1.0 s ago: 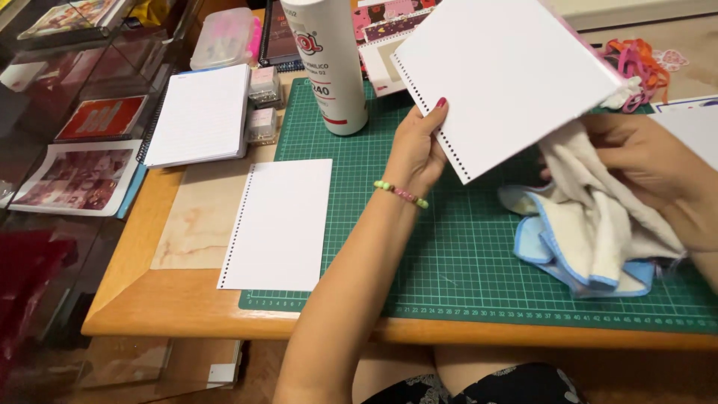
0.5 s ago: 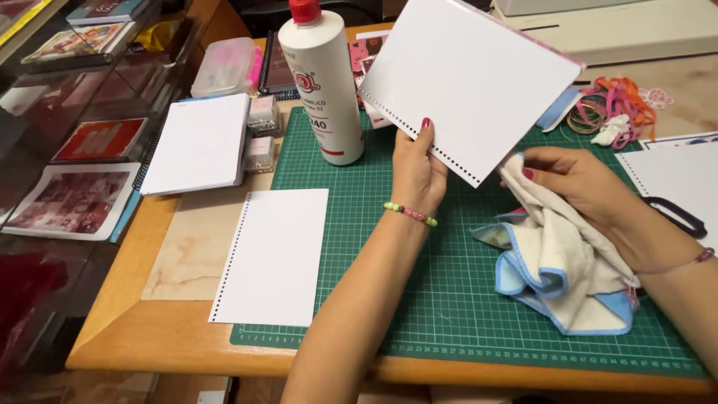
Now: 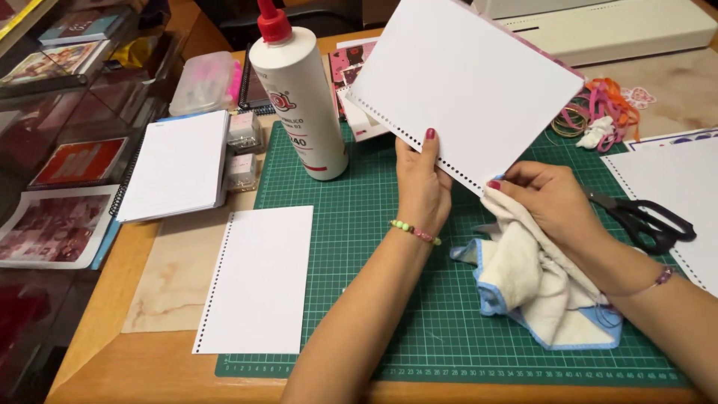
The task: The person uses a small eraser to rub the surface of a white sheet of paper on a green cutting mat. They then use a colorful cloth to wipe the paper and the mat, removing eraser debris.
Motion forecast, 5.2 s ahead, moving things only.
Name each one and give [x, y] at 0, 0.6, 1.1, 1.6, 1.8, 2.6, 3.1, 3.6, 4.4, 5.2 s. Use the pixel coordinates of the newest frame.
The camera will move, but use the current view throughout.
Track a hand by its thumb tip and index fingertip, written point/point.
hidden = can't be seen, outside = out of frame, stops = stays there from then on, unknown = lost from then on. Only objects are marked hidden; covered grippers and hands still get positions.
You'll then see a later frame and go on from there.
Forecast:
white hole-punched notebook cover with pink edge: [466, 85] [469, 85] [479, 94] [482, 98] [483, 98] [472, 87] [469, 90] [485, 91] [483, 93] [494, 89]
cream cloth with blue trim: [536, 275] [536, 271] [546, 260] [553, 251] [556, 237] [532, 238] [527, 252] [537, 239] [550, 217] [549, 238]
left hand: [431, 133]/[419, 119] [479, 170]/[468, 159] [483, 177]/[474, 166] [486, 182]/[480, 173] [486, 184]/[481, 171] [478, 170]/[468, 159] [487, 175]/[475, 168] [494, 182]/[487, 173] [475, 180]/[465, 165] [432, 147]/[430, 123]
right hand: [489, 185]/[491, 188] [500, 180]/[502, 184] [527, 165]/[535, 172] [546, 153]/[554, 161] [569, 142]/[575, 144] [529, 177]/[519, 160] [511, 172]/[510, 167] [547, 147]/[552, 162] [586, 127]/[597, 143] [550, 154]/[548, 142]

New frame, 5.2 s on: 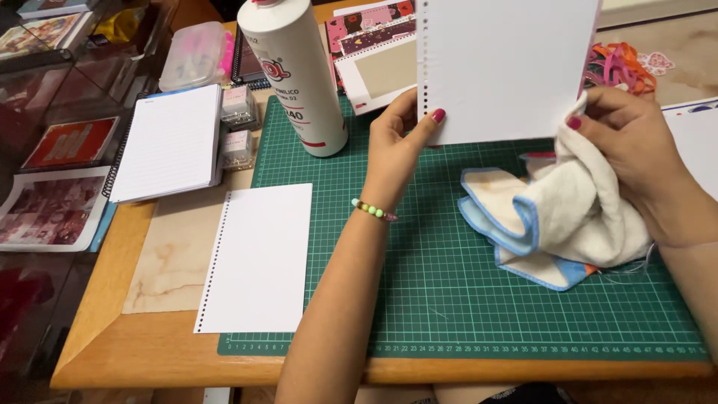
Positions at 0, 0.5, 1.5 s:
white hole-punched notebook cover with pink edge: [507, 47] [468, 44] [555, 47]
cream cloth with blue trim: [561, 210] [531, 216] [531, 221]
left hand: [439, 114]/[436, 89] [472, 131]/[480, 132] [504, 151]/[497, 158]
right hand: [565, 120]/[564, 107] [540, 118]/[535, 121] [546, 113]/[553, 114]

